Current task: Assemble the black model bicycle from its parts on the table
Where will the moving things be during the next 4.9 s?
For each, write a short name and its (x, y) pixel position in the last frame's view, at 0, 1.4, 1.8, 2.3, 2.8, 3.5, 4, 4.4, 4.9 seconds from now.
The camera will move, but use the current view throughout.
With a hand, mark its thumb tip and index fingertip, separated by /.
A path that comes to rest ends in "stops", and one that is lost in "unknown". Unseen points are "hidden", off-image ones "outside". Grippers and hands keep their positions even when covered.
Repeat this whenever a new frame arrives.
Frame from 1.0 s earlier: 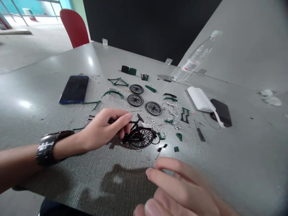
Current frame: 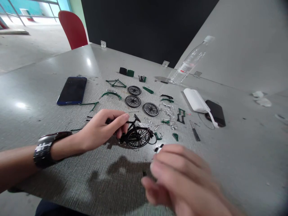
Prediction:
black model bicycle frame with rear wheel: (132, 132) (142, 123) (141, 131) (143, 123) (135, 125) (135, 120) (135, 122) (135, 126) (137, 128)
left hand: (131, 115)/(125, 133) (137, 137)/(141, 116) (137, 117)/(149, 129) (114, 92)/(142, 120) (140, 139)/(145, 129) (139, 124)/(145, 120) (140, 129)/(145, 125) (140, 135)/(146, 127) (138, 142)/(150, 129)

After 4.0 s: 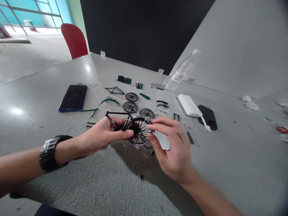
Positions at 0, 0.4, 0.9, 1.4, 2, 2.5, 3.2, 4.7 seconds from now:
black model bicycle frame with rear wheel: (132, 127) (132, 130) (134, 132) (133, 134) (133, 133) (134, 136) (135, 142) (133, 147)
left hand: (136, 133)/(141, 130) (136, 139)/(142, 131) (134, 146)/(145, 134) (135, 152)/(143, 144) (137, 150)/(145, 146) (135, 151)/(146, 140) (132, 159)/(146, 145) (134, 160)/(144, 148)
right hand: (151, 133)/(148, 126) (151, 136)/(143, 134) (146, 139)/(140, 140) (143, 143)/(137, 142) (141, 143)/(137, 143) (146, 138)/(147, 124) (142, 141)/(141, 136) (140, 144)/(140, 146)

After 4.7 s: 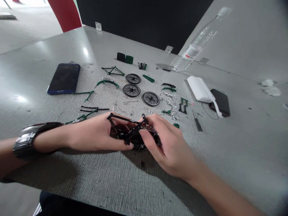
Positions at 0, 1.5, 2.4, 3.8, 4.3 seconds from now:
black model bicycle frame with rear wheel: (134, 133) (134, 134) (136, 125) stops
left hand: (135, 148)/(147, 135) (132, 151)/(140, 132) (133, 132)/(138, 101) (134, 127)/(138, 111) (131, 119)/(134, 109)
right hand: (142, 131)/(143, 133) (141, 129)/(138, 125) (144, 123)/(143, 116) (141, 126)/(141, 116) (141, 126)/(140, 118)

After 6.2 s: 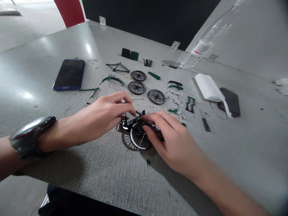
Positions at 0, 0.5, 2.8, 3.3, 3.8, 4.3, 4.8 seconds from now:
right hand: (146, 127)/(143, 120) (146, 127)/(142, 120) (146, 129)/(141, 120) (143, 135)/(143, 120) (133, 156)/(142, 117) (134, 151)/(145, 110) (137, 140)/(149, 106)

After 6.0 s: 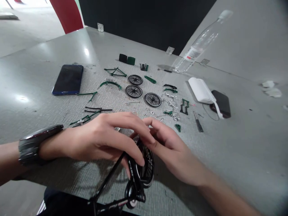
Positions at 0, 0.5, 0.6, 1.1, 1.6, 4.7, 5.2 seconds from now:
black model bicycle frame with rear wheel: (133, 174) (117, 77) (123, 86) (134, 120) (135, 128) (132, 124) (133, 124)
left hand: (135, 158)/(145, 168) (110, 83)/(116, 80) (117, 87)/(120, 88) (137, 119)/(132, 121) (135, 113)/(132, 126) (130, 98)/(116, 110) (130, 99)/(118, 112)
right hand: (139, 137)/(134, 134) (159, 117)/(157, 116) (150, 125)/(149, 120) (145, 125)/(146, 127) (157, 124)/(154, 126) (119, 173)/(117, 168) (117, 181)/(117, 180)

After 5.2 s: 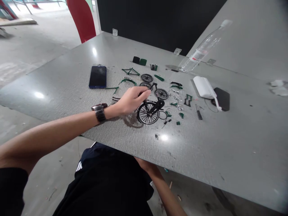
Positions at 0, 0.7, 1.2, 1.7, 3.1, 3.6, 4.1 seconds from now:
black model bicycle frame with rear wheel: (150, 107) (152, 106) (157, 105) (160, 127) (160, 127) (159, 131) (159, 133)
left hand: (149, 91)/(141, 99) (150, 91)/(142, 99) (160, 117)/(149, 102) (156, 121)/(153, 124) (154, 120)/(152, 125) (154, 124)/(148, 129) (154, 129)/(147, 132)
right hand: (133, 155)/(132, 155) (166, 111)/(166, 111) (168, 113)/(168, 111) (166, 114)/(166, 113) (162, 112)/(161, 112) (161, 118)/(159, 117) (159, 120)/(160, 119)

